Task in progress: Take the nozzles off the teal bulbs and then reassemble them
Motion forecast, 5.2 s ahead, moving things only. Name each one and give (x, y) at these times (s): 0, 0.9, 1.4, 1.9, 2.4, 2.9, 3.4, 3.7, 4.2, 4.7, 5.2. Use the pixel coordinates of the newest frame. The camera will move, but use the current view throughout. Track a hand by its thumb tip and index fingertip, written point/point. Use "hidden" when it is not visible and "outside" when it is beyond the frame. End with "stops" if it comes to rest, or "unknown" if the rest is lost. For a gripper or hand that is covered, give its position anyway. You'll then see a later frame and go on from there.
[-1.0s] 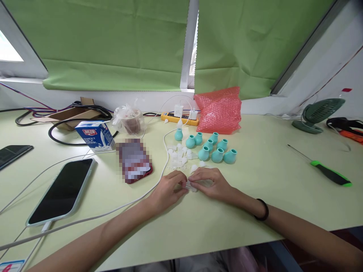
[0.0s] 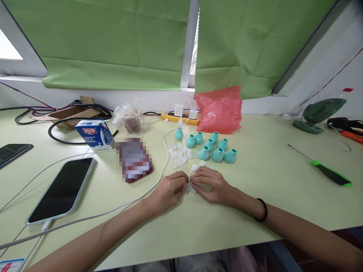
teal rubber bulb: (204, 153) (204, 153) (204, 153) (204, 153) (204, 153) (204, 153) (203, 154) (197, 174) (200, 180) (206, 182) (204, 184)
clear plastic nozzle tube: (191, 187) (192, 184) (188, 186) (188, 187) (188, 185) (186, 178) (185, 175) (181, 172) (182, 174) (187, 182) (190, 183)
left hand: (179, 189)/(183, 196) (184, 188)/(189, 185) (194, 190)/(191, 187) (193, 193)/(195, 186) (194, 193)/(194, 185) (190, 184)/(190, 175) (188, 179)/(187, 173) (184, 173)/(185, 169) (183, 177)/(186, 172) (192, 185)/(190, 181) (194, 186)/(192, 183)
right hand: (195, 186)/(191, 187) (194, 187)/(191, 176) (194, 190)/(193, 184) (193, 189)/(193, 187) (194, 188)/(192, 184) (197, 186)/(196, 160) (206, 156)/(204, 150) (202, 175)/(205, 158) (198, 190)/(193, 176) (202, 181)/(200, 180) (202, 181)/(200, 182)

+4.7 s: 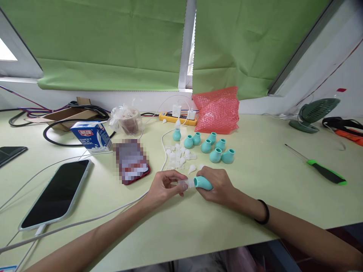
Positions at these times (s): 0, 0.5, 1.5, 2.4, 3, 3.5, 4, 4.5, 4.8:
teal rubber bulb: (203, 183) (202, 185) (204, 190) (205, 192) (204, 186) (195, 180) (172, 183) (175, 191) (177, 193)
clear plastic nozzle tube: (185, 184) (188, 184) (192, 193) (193, 194) (191, 184) (179, 173) (175, 169) (186, 184) (187, 187)
white cone nozzle tip: (201, 166) (201, 166) (201, 166) (201, 166) (201, 166) (201, 166) (200, 166) (197, 183) (195, 184)
left hand: (189, 187)/(187, 182) (191, 187)/(189, 184) (188, 201)/(195, 195) (192, 204)/(196, 201) (187, 194)/(193, 181) (183, 175)/(182, 172) (177, 172)/(179, 161) (188, 189)/(188, 181) (189, 192)/(191, 184)
right hand: (200, 182)/(198, 181) (200, 182)/(198, 183) (200, 193)/(201, 194) (202, 199)/(203, 197) (197, 194)/(197, 186) (192, 195)/(192, 173) (202, 170)/(200, 166) (197, 190)/(196, 181) (197, 192)/(193, 184)

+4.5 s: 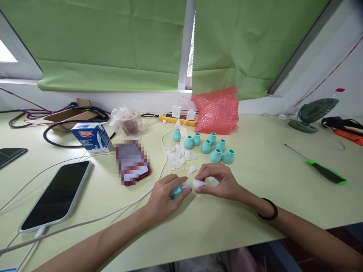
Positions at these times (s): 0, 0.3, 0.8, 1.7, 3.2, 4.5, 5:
teal rubber bulb: (176, 192) (177, 194) (177, 198) (177, 205) hidden (186, 131) (186, 131)
clear plastic nozzle tube: (187, 184) (187, 188) (190, 192) (189, 191) hidden (187, 123) (187, 123)
white cone nozzle tip: (198, 184) (196, 185) (196, 190) (194, 187) hidden (188, 119) (188, 119)
clear plastic nozzle tube: hidden hidden hidden hidden (216, 183) (216, 183) (226, 178)
left hand: (189, 190)/(189, 182) (190, 193)/(192, 185) (190, 197)/(191, 188) (192, 191)/(193, 202) (192, 197)/(195, 179) (187, 172)/(195, 165) (190, 172)/(188, 172)
right hand: (198, 191)/(196, 182) (197, 193)/(194, 185) (197, 197)/(199, 196) (197, 186)/(190, 183) unknown

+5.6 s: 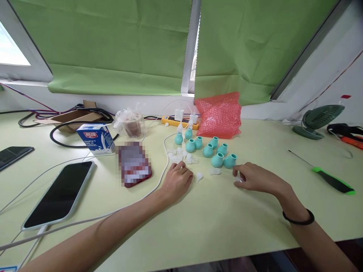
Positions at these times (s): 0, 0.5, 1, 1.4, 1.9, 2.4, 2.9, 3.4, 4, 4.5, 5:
clear plastic nozzle tube: (239, 178) (197, 185) (202, 178) (202, 178) (202, 178) (201, 178) (201, 179) (202, 179) (203, 181) stops
left hand: (191, 175)/(192, 178) (190, 172)/(194, 173) (197, 179)/(201, 180) (198, 179)/(203, 179) (199, 180)/(198, 178) (197, 177)/(201, 176) (197, 177)/(199, 174) (199, 179)/(203, 178) (196, 181)/(200, 179) stops
right hand: (237, 182)/(235, 179) (197, 190)/(195, 185) (203, 180)/(207, 175) (205, 176)/(209, 175) (205, 176)/(210, 177) (205, 175)/(210, 176) (205, 174)/(210, 176) (204, 173)/(208, 175) (204, 173)/(202, 177) stops

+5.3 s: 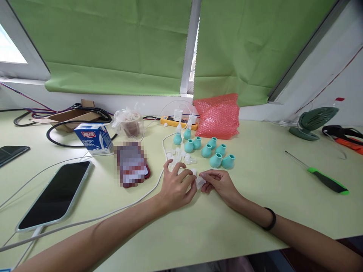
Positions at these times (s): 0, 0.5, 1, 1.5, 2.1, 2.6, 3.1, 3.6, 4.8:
clear plastic nozzle tube: (200, 182) (200, 183) (201, 181) (200, 179) (200, 181) (200, 183) (200, 182) (199, 182) (182, 170)
left hand: (194, 181)/(197, 180) (194, 183)/(201, 179) (194, 184)/(203, 180) (200, 185)/(198, 172) (201, 186)/(202, 176) (202, 190)/(205, 180) (202, 189)/(203, 179) (204, 193)/(202, 178) (190, 171)/(188, 166)
right hand: (202, 174)/(199, 178) (202, 174)/(199, 177) (203, 173)/(201, 176) (203, 180)/(202, 175) (203, 184)/(204, 177) (203, 186)/(204, 177) (203, 184)/(202, 175) (204, 180)/(202, 176) (206, 178)/(203, 173)

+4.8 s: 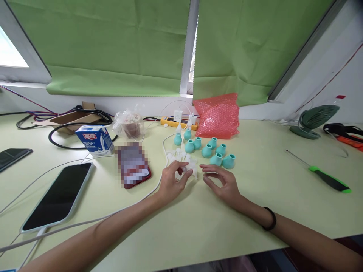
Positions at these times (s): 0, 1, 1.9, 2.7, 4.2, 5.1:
teal rubber bulb: (207, 151) (207, 151) (207, 151) (195, 168) (206, 175) (212, 167)
clear plastic nozzle tube: (183, 171) hidden (178, 165) (177, 168) (194, 173) (206, 159)
right hand: (206, 178)/(203, 173) (189, 175)/(184, 165) (200, 161)/(200, 150) (199, 176)/(199, 170) (201, 177)/(198, 177) (204, 164)/(204, 162)

